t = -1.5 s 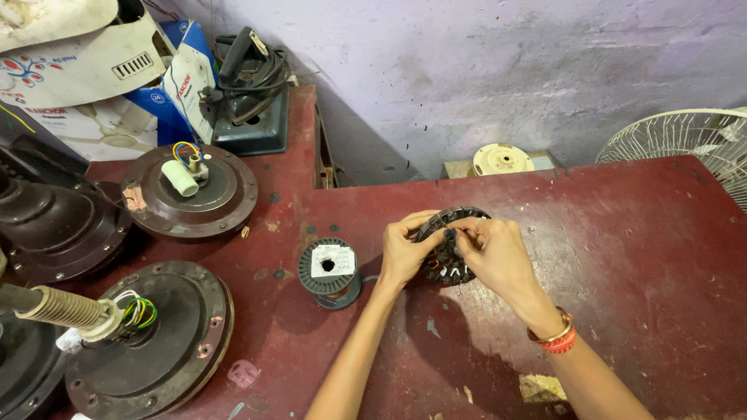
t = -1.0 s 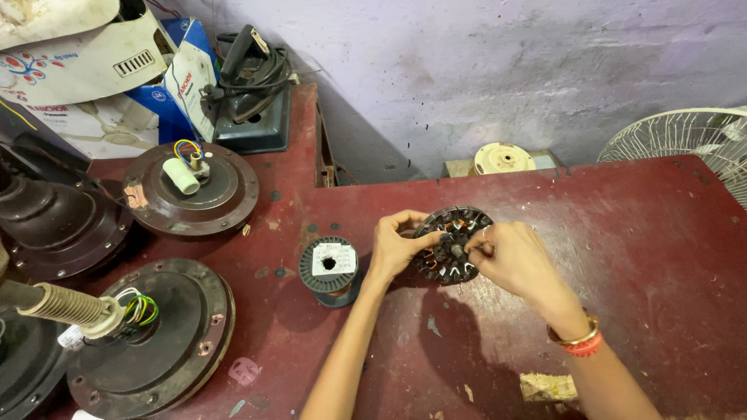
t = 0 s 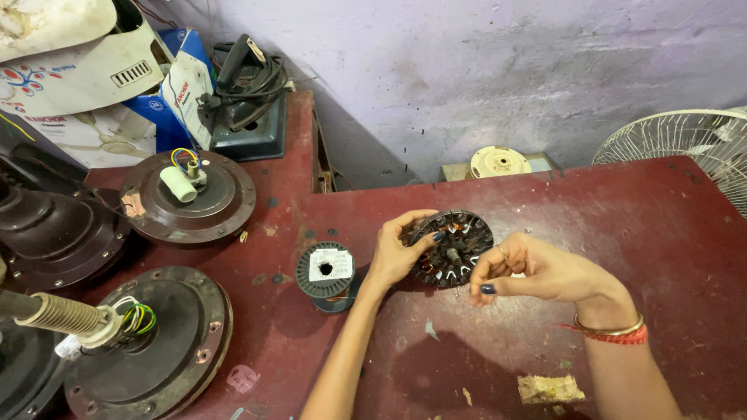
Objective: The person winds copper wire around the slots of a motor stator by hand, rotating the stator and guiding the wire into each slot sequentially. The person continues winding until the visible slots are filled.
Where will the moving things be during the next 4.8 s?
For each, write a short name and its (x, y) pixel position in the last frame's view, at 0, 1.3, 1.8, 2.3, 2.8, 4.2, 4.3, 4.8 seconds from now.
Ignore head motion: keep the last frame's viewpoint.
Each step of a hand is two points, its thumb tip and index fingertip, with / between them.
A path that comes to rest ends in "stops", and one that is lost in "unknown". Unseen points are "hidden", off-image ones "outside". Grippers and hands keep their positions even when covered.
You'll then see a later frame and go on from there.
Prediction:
wire spool with white label: (327, 275) (342, 270) stops
thin copper wire strand: (495, 264) (534, 243) (554, 236) (543, 200) (522, 197) (475, 223) (476, 224) (455, 232)
right hand: (488, 295)/(478, 298) (549, 289)/(490, 270) (549, 267)/(508, 258) (549, 210)/(515, 195) (523, 206)/(498, 182) (483, 233)/(458, 198) (482, 232)/(456, 200) (460, 244)/(440, 220)

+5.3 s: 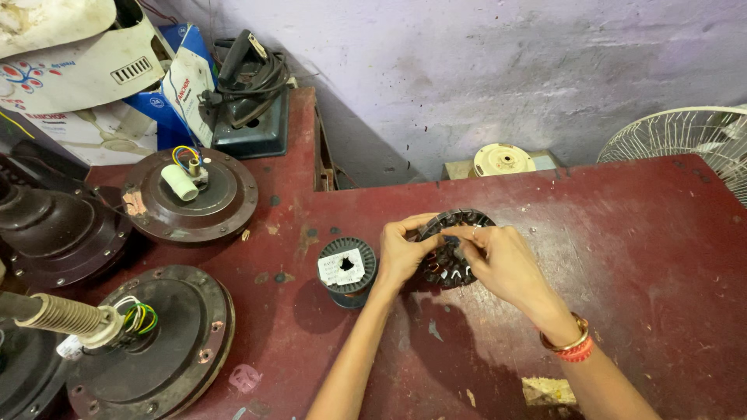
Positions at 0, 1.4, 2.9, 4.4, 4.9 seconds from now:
thin copper wire strand: (453, 236) (486, 282) (515, 206) (466, 230) (457, 236)
left hand: (440, 240)/(440, 219) (441, 236)/(445, 218) (432, 244)/(453, 226) (440, 246)/(445, 202) (439, 246)/(441, 205)
right hand: (465, 244)/(447, 228) (499, 288)/(477, 291) (524, 207)/(499, 211) (474, 240)/(456, 226) (464, 246)/(447, 232)

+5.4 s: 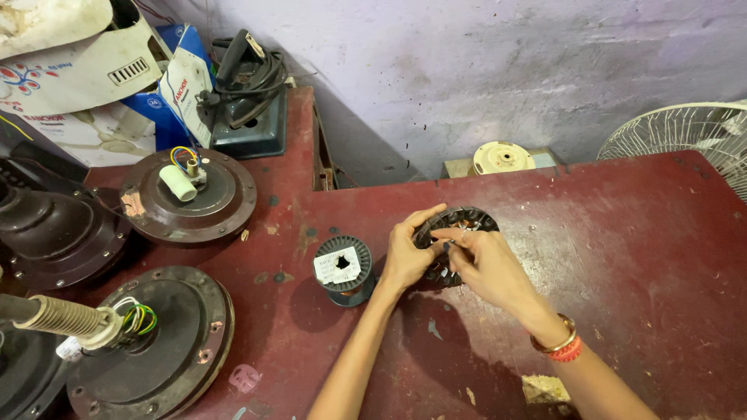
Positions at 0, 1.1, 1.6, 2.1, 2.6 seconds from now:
thin copper wire strand: (446, 239) (467, 247) (471, 250) (474, 281) (484, 293)
left hand: (440, 246)/(445, 205) (444, 248)/(442, 224) (422, 223)/(429, 218) (434, 221)/(441, 214) (433, 220)/(442, 212)
right hand: (457, 249)/(437, 232) (480, 254)/(467, 254) (487, 261)/(470, 260) (488, 288)/(471, 291) (493, 298)/(467, 295)

